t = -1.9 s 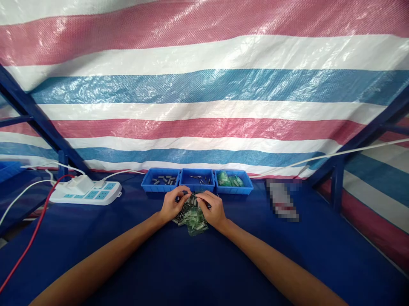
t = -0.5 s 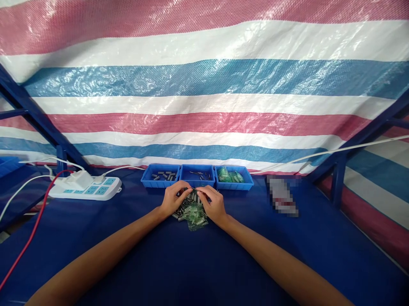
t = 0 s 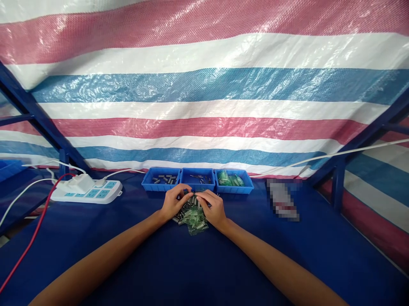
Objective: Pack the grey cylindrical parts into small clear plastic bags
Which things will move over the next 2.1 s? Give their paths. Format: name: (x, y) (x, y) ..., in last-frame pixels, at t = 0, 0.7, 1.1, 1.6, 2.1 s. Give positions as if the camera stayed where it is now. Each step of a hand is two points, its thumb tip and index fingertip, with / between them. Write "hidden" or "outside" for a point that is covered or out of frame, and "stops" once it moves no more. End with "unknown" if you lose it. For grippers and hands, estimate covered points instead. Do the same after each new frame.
thin metal pin: (195, 194) (204, 175) hidden hidden hidden
right hand: (200, 197)/(194, 194) (210, 178)/(207, 184) (211, 187)/(210, 189) (217, 199)/(215, 199) (215, 199)/(214, 198)

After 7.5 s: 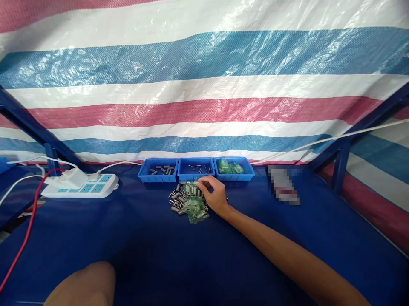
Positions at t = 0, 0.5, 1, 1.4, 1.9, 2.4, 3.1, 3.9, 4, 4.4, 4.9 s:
grey metal cylinder: (196, 183) (196, 183) (196, 182) (197, 181) (196, 180) (195, 181) (191, 180) (187, 176) (188, 176) (191, 176) (193, 180)

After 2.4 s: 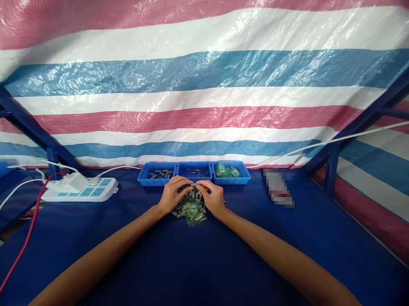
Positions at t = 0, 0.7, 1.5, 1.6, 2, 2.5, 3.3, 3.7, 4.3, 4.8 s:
grey metal cylinder: (193, 184) (189, 183) (186, 180) (186, 179) (189, 179) (191, 183) (192, 185) (191, 185) (184, 181) hidden
left hand: (192, 188)/(194, 184) (186, 184)/(186, 182) (183, 184)/(186, 179) (184, 184)/(187, 179) (184, 185)/(190, 180) (187, 187)/(189, 184) (189, 188)/(191, 184) (189, 189)/(191, 185) (184, 183)/(185, 178) (167, 160)/(166, 158)
right hand: (199, 185)/(196, 184) (198, 186)/(193, 185) (199, 186)/(194, 185) (199, 186)/(194, 186) (199, 185)/(194, 186) (196, 189)/(191, 182) (197, 187)/(194, 187) (196, 187)/(193, 190) stops

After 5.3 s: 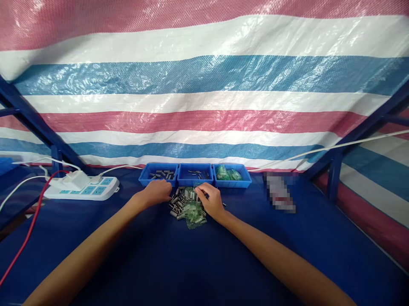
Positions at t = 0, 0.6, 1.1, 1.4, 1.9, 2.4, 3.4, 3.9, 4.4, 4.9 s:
left hand: (167, 197)/(166, 198) (169, 197)/(169, 197) (180, 197)/(180, 197) (184, 195)/(185, 196) (190, 186)/(191, 183) (189, 189)/(188, 193) (184, 188)/(190, 186) (187, 190)/(190, 185) (188, 191)/(188, 186) (189, 191)/(189, 191)

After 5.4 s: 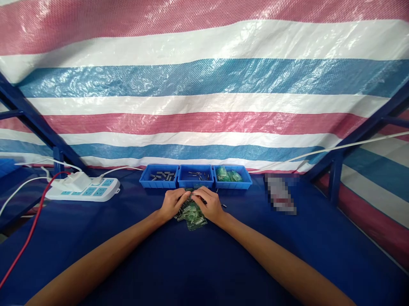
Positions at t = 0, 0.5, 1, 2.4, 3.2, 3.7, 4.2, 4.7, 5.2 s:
left hand: (189, 193)/(185, 202) (191, 197)/(194, 196) (189, 193)/(190, 197) (190, 194)/(190, 188) (189, 190)/(188, 191) (190, 191)/(189, 192) (190, 192)/(189, 193) stops
right hand: (195, 196)/(191, 195) (197, 192)/(200, 204) (197, 192)/(194, 195) (196, 195)/(192, 194) (203, 194)/(198, 190) unknown

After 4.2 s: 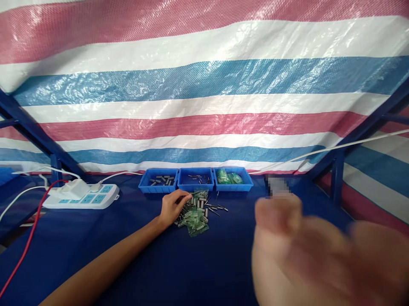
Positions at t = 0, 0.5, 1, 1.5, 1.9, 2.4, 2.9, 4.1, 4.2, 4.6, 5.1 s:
right hand: (257, 276)/(236, 269) (204, 195)/(197, 192) (199, 197)/(196, 198) (199, 196)/(198, 199) (199, 197)/(195, 190) (200, 195)/(198, 198) (200, 196)/(197, 196) (201, 197)/(197, 187) stops

